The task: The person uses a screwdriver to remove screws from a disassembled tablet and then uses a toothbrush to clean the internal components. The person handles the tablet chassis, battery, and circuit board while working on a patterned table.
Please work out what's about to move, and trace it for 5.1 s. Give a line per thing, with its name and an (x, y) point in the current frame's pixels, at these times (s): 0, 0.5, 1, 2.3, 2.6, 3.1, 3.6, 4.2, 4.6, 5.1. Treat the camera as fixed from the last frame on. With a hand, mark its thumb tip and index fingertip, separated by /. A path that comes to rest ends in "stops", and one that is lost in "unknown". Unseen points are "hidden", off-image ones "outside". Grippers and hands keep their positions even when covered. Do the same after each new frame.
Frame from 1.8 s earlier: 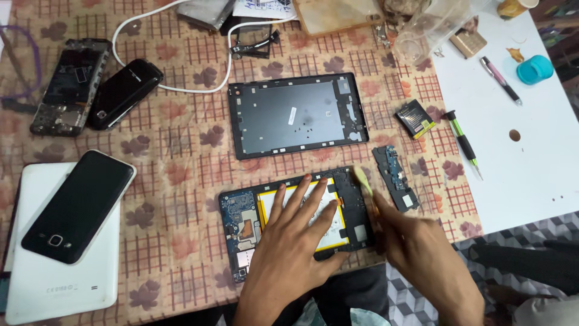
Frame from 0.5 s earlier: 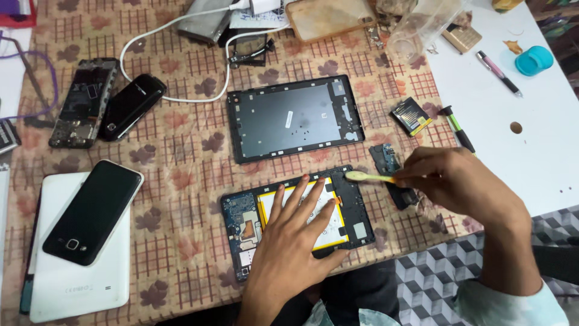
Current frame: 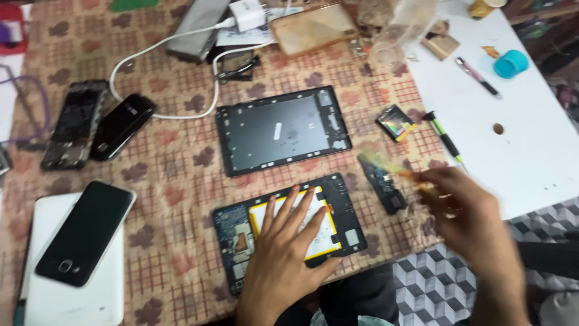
yellow and orange toothbrush: (407, 174) (344, 170) stops
green and black screwdriver: (446, 139) (447, 142) (513, 113) (515, 121) (518, 119) (516, 117) (511, 117) (488, 128) (489, 128) (511, 163)
right hand: (422, 192)/(416, 170) (440, 154)/(453, 142) (489, 108)/(482, 110) (495, 107)/(484, 116) (497, 104)/(486, 115) (496, 98)/(484, 112) (490, 98)/(477, 109) (464, 110)/(453, 124) (464, 113)/(453, 127) (483, 148)/(471, 160)

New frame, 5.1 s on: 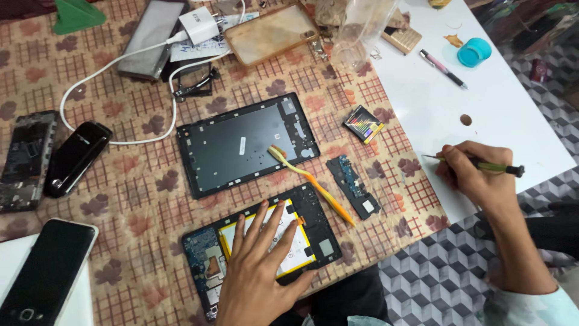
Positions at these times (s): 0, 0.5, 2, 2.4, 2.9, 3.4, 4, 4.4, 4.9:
yellow and orange toothbrush: (312, 180) (312, 180) (312, 180) (330, 180) (323, 228) (334, 256) (315, 238) (335, 232) (330, 228)
green and black screwdriver: (476, 164) (500, 148) (389, 153) stops
right hand: (449, 150)/(440, 162) (475, 132)/(464, 142) (359, 187)/(377, 189) (341, 215)/(348, 216) (342, 266)/(334, 244) (347, 289)/(333, 264) (330, 263)/(321, 244) (347, 260)/(339, 232) (342, 260)/(331, 228)

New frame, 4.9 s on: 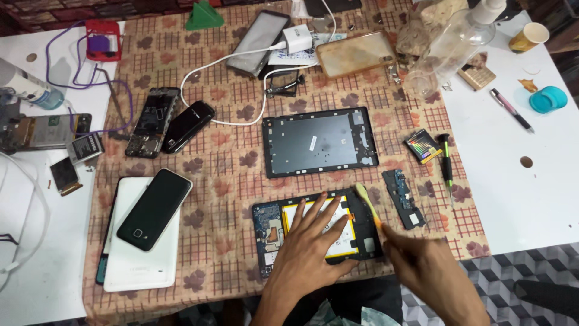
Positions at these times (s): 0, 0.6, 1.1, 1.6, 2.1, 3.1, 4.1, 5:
yellow and orange toothbrush: (377, 223) (379, 221) (378, 238) (364, 222) (375, 220) (374, 214) (372, 221) (387, 228)
left hand: (353, 269)/(344, 220) (351, 265)/(335, 212) (349, 256)/(338, 195) (365, 269)/(344, 212) stops
right hand: (384, 252)/(378, 224) (393, 247)/(385, 223) (390, 263)/(382, 235) (379, 256)/(374, 231) (389, 250)/(379, 221) (387, 245)/(383, 220) (387, 249)/(381, 222) (394, 253)/(389, 230)

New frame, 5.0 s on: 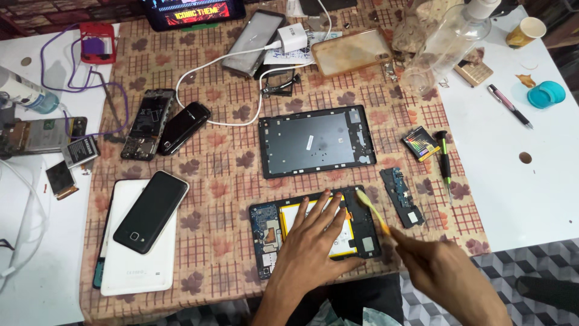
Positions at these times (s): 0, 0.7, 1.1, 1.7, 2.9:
yellow and orange toothbrush: (385, 226) (383, 231) (378, 214) (378, 200) (384, 224)
right hand: (391, 251)/(386, 229) (389, 256)/(383, 228) (397, 244)/(394, 218) (409, 218)/(394, 200) (393, 246)/(388, 218)

